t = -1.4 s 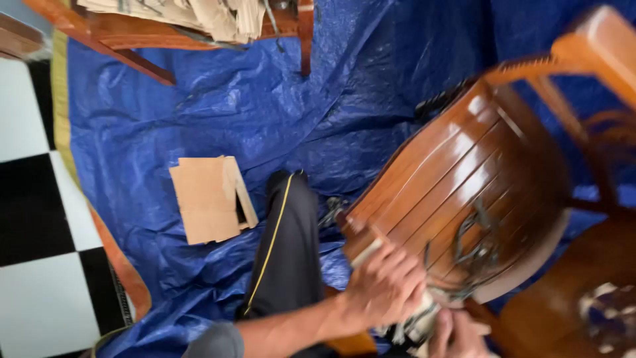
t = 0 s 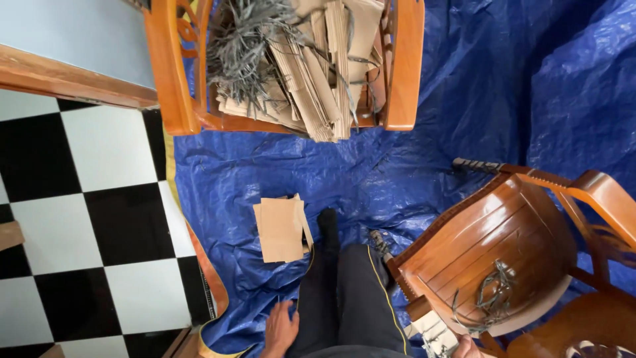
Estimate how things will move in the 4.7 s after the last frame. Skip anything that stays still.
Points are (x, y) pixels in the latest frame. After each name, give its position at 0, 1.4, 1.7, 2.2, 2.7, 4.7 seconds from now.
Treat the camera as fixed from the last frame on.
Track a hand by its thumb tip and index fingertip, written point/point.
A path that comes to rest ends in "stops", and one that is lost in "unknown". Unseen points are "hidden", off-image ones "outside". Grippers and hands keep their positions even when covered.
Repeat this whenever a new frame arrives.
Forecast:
large folded cardboard sheet: (358, 20) (358, 20) (358, 20) outside outside (419, 84)
left hand: (297, 312)/(290, 301) (275, 72)/(236, 44) (279, 78)/(242, 50) (271, 88)/(242, 76) (267, 100)/(235, 94) (255, 109)/(252, 103)
right hand: (466, 317)/(464, 317) (348, 43)/(350, 26) (356, 31)/(357, 19) outside outside (484, 127)/(501, 137)

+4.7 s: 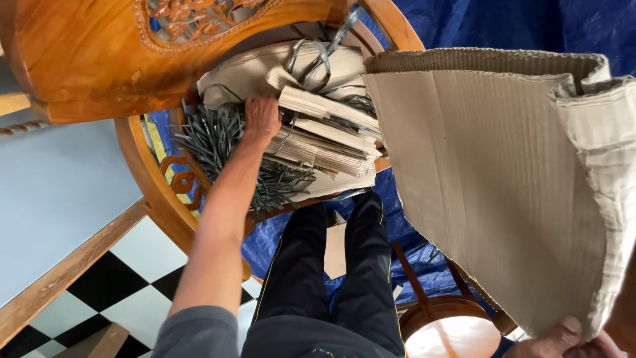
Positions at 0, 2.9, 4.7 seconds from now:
large folded cardboard sheet: (502, 184) outside outside
bunch of long gray plastic strings: (313, 65) hidden outside
right hand: (575, 321)/(590, 323) outside outside

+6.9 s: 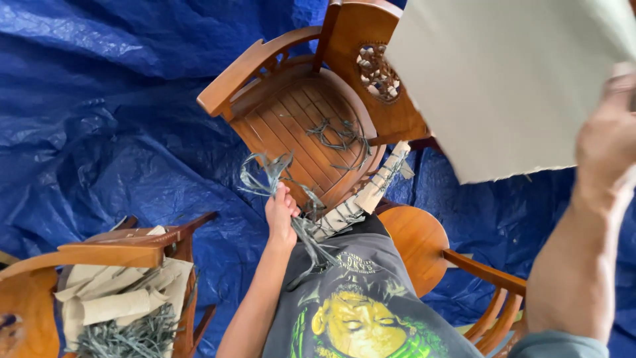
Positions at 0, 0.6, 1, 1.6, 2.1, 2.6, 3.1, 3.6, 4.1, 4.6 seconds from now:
wooden armchair with one cardboard-wrapped armrest: (310, 124) (310, 124) (310, 124) (293, 138) (292, 142) (284, 141) (281, 138) (278, 137) (280, 133) (292, 132)
large folded cardboard sheet: (507, 85) (386, 82) (353, 87) (363, 82) (368, 83) (363, 84) (369, 95) (368, 110) stops
bunch of long gray plastic strings: (283, 204) (272, 210) (274, 213) (288, 243) (285, 243) (276, 244) (275, 243) (249, 230) (253, 226) (227, 219)
left hand: (281, 184)/(287, 191) (265, 192)/(272, 199) (266, 193)/(274, 199) (278, 239)/(287, 258) (285, 241)/(277, 257) (270, 238)/(264, 251) (267, 240)/(265, 248) (241, 224)/(237, 235) (246, 223)/(240, 236) (223, 215)/(219, 219)
right hand: (616, 88)/(608, 78) (434, 92)/(442, 92) (395, 106)/(421, 82) (400, 85)/(422, 70) (403, 88)/(418, 76) (396, 86)/(414, 74) (375, 58)/(390, 39) (387, 70)/(404, 57) (386, 75)/(411, 62) (389, 116)/(407, 104)

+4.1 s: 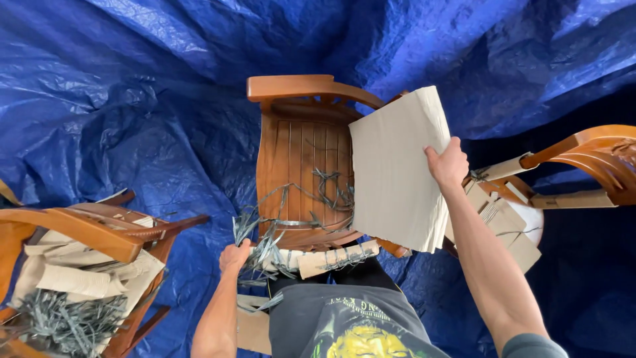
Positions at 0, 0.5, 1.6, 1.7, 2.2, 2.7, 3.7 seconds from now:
wooden armchair with one cardboard-wrapped armrest: (313, 167) (328, 171) stops
large folded cardboard sheet: (399, 171) (397, 171) (409, 161) (411, 167) (405, 184) (424, 173) (428, 170)
bunch of long gray plastic strings: (253, 244) (235, 230) (283, 238) (289, 235) (311, 202) (150, 173) (152, 208)
left hand: (249, 239)/(237, 249) (234, 226)/(228, 228) (287, 224)/(285, 221) (295, 221)/(294, 220) (308, 204)/(318, 209) (116, 193)/(118, 191) (95, 214)/(99, 211)
right hand: (426, 149)/(450, 145) (419, 184)/(438, 179) (436, 174)/(459, 162) (442, 174)/(461, 157) (428, 192)/(448, 172) (450, 181)/(466, 165) (439, 190)/(458, 168)

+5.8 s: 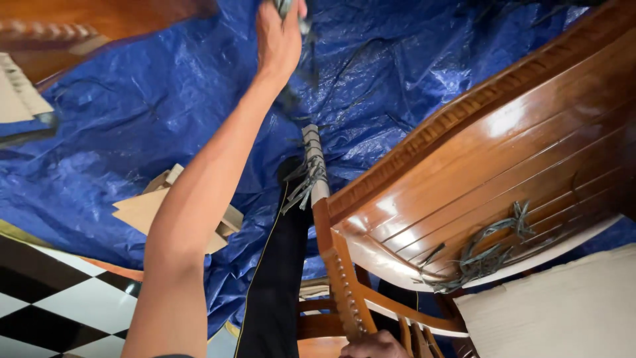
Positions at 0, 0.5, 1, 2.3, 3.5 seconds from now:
wooden armchair with one cardboard-wrapped armrest: hidden hidden (470, 203) (466, 199) (461, 169)
bunch of long gray plastic strings: (296, 40) (324, 19) hidden (350, 40) (436, 273)
left hand: (296, 0)/(298, 16) outside unknown

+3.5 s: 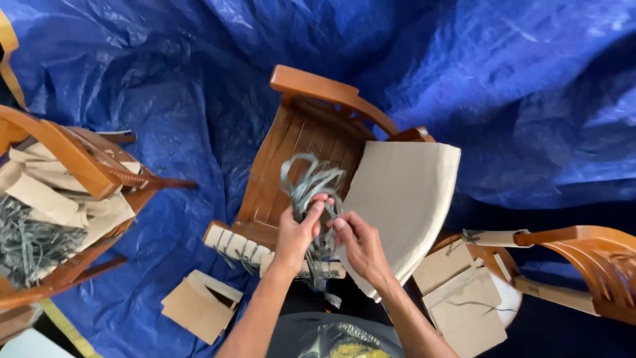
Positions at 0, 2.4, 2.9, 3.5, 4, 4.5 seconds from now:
large folded cardboard sheet: (402, 209) (402, 209) (402, 209) (382, 191) (381, 222) (380, 237)
bunch of long gray plastic strings: (313, 199) (293, 133) (291, 155) stops
left hand: (319, 207)/(324, 201) (308, 138)/(302, 139) (343, 193)/(333, 188) (353, 188)/(344, 188) (346, 195)/(338, 196) (334, 192)/(337, 185)

